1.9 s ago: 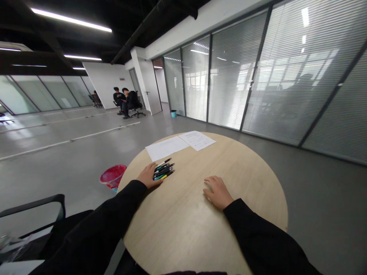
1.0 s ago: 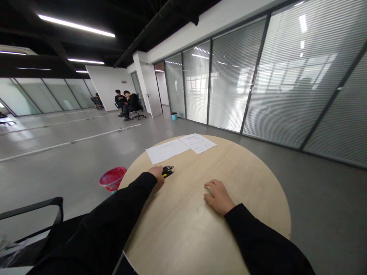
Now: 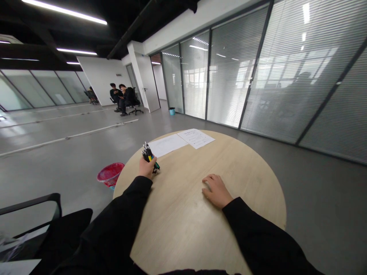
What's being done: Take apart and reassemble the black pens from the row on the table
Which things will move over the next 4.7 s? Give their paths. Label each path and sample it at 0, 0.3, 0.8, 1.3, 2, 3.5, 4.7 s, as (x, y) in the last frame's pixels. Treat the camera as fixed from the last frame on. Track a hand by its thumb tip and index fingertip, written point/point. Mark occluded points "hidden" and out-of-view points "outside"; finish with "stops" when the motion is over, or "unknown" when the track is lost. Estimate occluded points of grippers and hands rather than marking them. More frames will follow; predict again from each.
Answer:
bunch of assorted pens: (151, 158) (156, 161) (155, 164) (162, 165) (162, 166) (161, 166) (158, 170)
left hand: (157, 157)/(154, 156) (162, 160)/(158, 159) (160, 161)/(157, 158) (163, 170)/(165, 166) (169, 170)/(163, 163) (167, 171)/(163, 162) (201, 194)/(199, 173)
right hand: (205, 189)/(203, 183) (205, 189)/(203, 183) (204, 189)/(203, 183) (204, 190)/(202, 184) (204, 190)/(203, 184) (204, 190)/(203, 184) (204, 194)/(205, 171)

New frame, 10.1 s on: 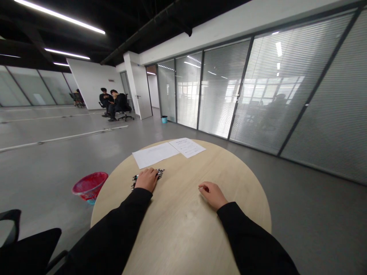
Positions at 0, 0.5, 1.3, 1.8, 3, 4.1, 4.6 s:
black pen: hidden hidden (180, 180) (192, 180) stops
left hand: (158, 175)/(157, 175) (157, 175)/(157, 174) (181, 173)/(181, 174) (184, 181)/(182, 180) stops
right hand: (201, 189)/(199, 190) (201, 189)/(199, 190) (196, 189)/(193, 188) (204, 183)/(202, 179) (207, 182)/(206, 181) stops

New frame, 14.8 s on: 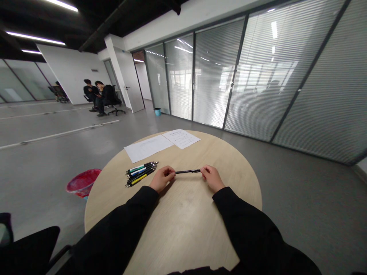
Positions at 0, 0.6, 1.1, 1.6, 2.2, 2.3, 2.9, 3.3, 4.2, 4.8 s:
right hand: (201, 168)/(203, 175) (201, 168)/(202, 174) (200, 170)/(200, 176) (198, 172)/(199, 176) (198, 172)/(199, 175) (197, 172)/(199, 176) (197, 175)/(195, 176) stops

